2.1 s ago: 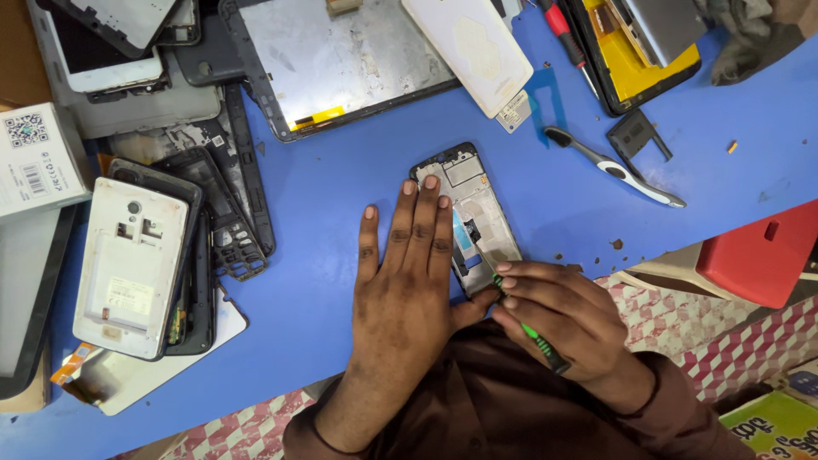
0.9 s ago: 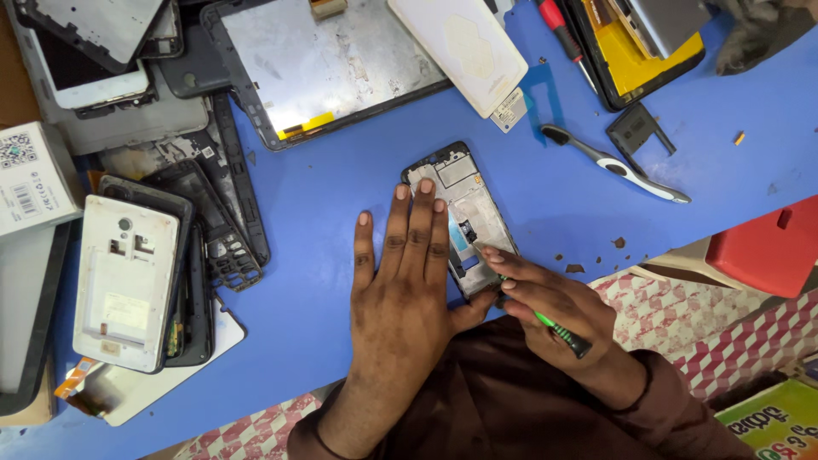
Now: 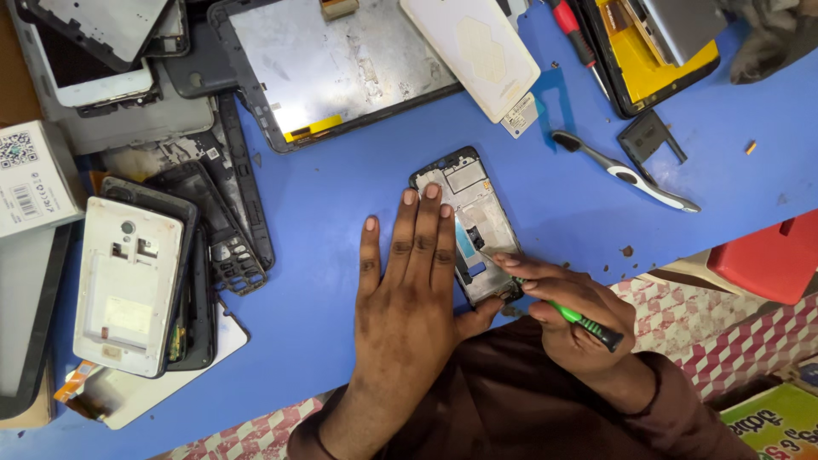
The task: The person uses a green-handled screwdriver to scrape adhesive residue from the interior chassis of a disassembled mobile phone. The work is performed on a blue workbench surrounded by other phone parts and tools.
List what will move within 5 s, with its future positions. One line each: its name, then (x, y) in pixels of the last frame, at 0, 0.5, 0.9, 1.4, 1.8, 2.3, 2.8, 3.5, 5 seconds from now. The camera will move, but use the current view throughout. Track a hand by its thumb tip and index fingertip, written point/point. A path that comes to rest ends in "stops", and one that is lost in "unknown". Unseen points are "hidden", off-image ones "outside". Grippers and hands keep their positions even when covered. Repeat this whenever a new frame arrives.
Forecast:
green and black screwdriver: (556, 308) (555, 312) (550, 310) (548, 308) (566, 275) (566, 278) (556, 300) (550, 298) (577, 250)
left hand: (497, 308)/(440, 211) (497, 303)/(443, 207) (499, 298)/(442, 205) (500, 300)/(445, 206) (503, 302)/(444, 208) (503, 309)/(445, 210) (503, 300)/(445, 207) (504, 293)/(446, 206) (504, 308)/(446, 215)
right hand: (532, 307)/(526, 283) (516, 296)/(520, 283) (510, 296)/(513, 277) (505, 287)/(509, 271) (543, 273)/(532, 258) (535, 273)/(528, 259) (516, 282)/(515, 266) (510, 275)/(509, 260) (548, 247)/(639, 207)

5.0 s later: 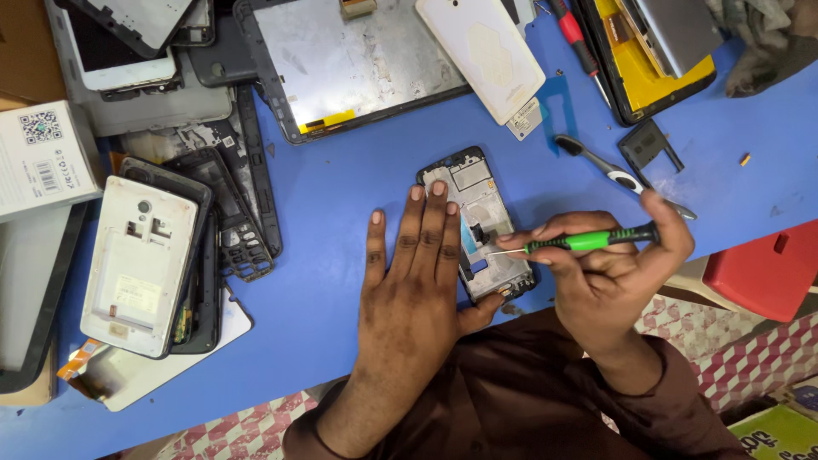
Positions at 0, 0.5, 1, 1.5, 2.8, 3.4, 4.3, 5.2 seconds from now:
green and black screwdriver: (574, 243) (553, 255) (530, 286) (530, 295) (528, 289) (573, 268) (548, 290) (563, 255)
left hand: (502, 301)/(448, 208) (499, 303)/(447, 208) (498, 300)/(446, 208) (500, 292)/(445, 205) (496, 286)/(444, 204) (499, 293)/(445, 208) stops
right hand: (546, 241)/(635, 201) (525, 248)/(607, 228) (525, 297)/(517, 269) (563, 322)/(506, 258) (547, 304)/(508, 257) (558, 261)/(620, 263) (529, 281)/(522, 256) (547, 254)/(597, 246)

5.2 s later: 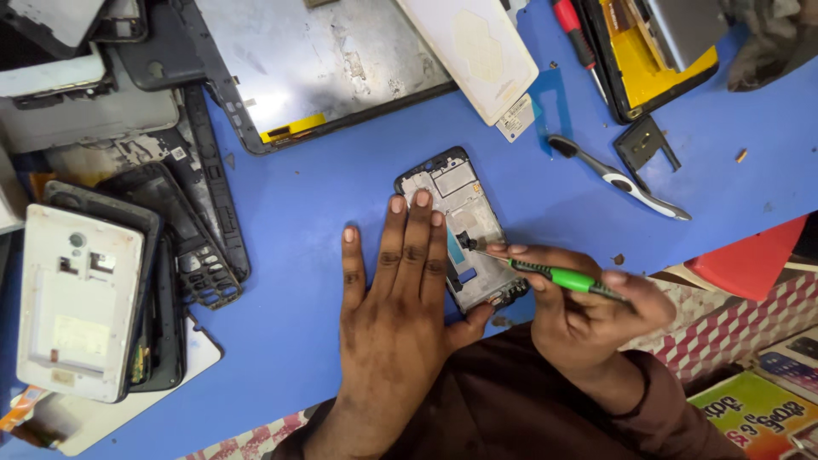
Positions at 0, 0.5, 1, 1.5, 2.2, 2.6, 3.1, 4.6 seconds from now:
green and black screwdriver: (556, 275) (561, 289) (550, 289) (545, 291) (564, 271) (552, 282) (529, 305) (548, 278)
right hand: (538, 271)/(593, 267) (543, 282)/(598, 287) (530, 285)/(535, 264) (569, 301)/(521, 264) (549, 264)/(613, 268) (539, 275)/(587, 266) (526, 305)/(506, 271) (534, 271)/(591, 277)

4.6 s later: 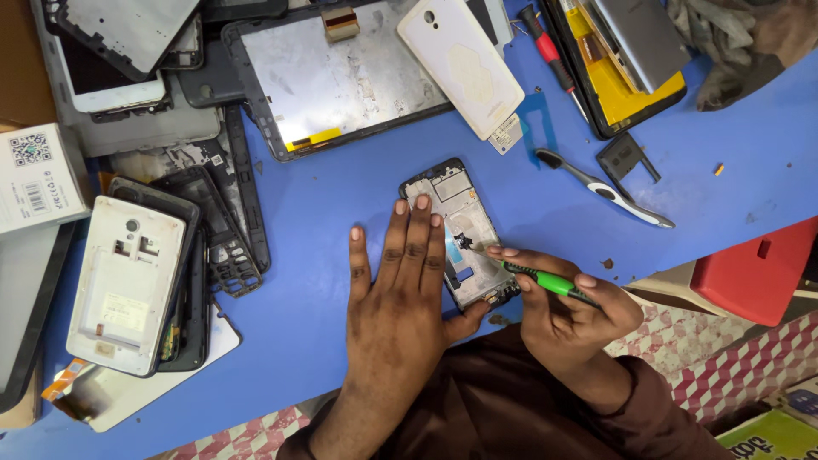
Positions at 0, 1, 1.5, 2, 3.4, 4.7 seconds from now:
green and black screwdriver: (539, 277) (532, 279) (559, 261) (539, 274) (541, 254) (529, 277)
right hand: (527, 273)/(577, 273) (550, 286)/(507, 253) (541, 255)/(594, 250) (525, 271)/(579, 257) (528, 255)/(585, 239) (509, 280)/(504, 246)

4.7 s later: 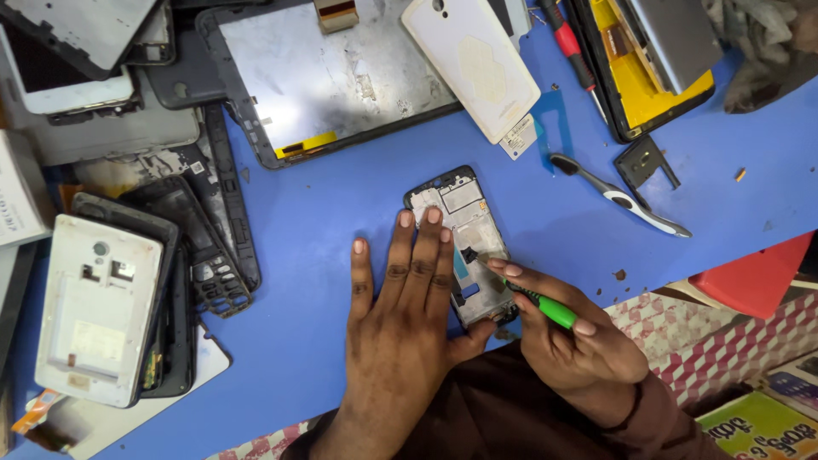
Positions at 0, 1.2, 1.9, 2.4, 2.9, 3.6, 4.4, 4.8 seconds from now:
green and black screwdriver: (542, 303) (537, 313) (543, 320) (533, 321) (530, 323) (530, 322) (573, 299) (550, 312)
right hand: (520, 304)/(517, 269) (519, 308)/(513, 283) (529, 319)/(511, 288) (515, 313)/(505, 286) (531, 329)/(504, 289) (545, 335)/(506, 288) (552, 289)/(614, 307) (533, 307)/(588, 311)

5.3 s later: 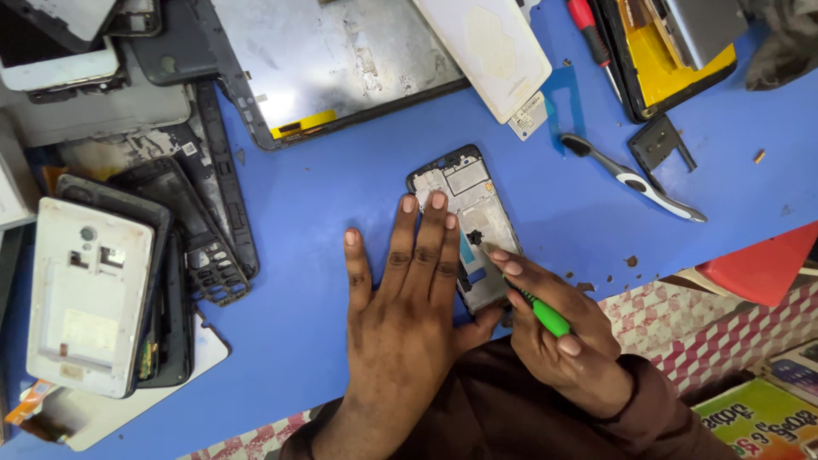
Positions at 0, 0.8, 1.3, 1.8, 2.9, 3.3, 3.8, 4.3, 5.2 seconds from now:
green and black screwdriver: (537, 307) (542, 295) (567, 266) (591, 254) (565, 272) (554, 283) (547, 284) (548, 276) (544, 288)
left hand: (494, 307)/(444, 226) (498, 300)/(441, 221) (499, 312)/(445, 225) (499, 328)/(450, 236) (495, 327)/(445, 233) (494, 319)/(444, 225) (492, 312)/(440, 221) stops
right hand: (529, 303)/(513, 268) (577, 317)/(512, 261) (548, 260)/(621, 250) (580, 251)/(659, 213) (544, 269)/(621, 251) (536, 276)/(586, 263) (558, 289)/(514, 253) (535, 274)/(572, 263) (518, 278)/(521, 254)

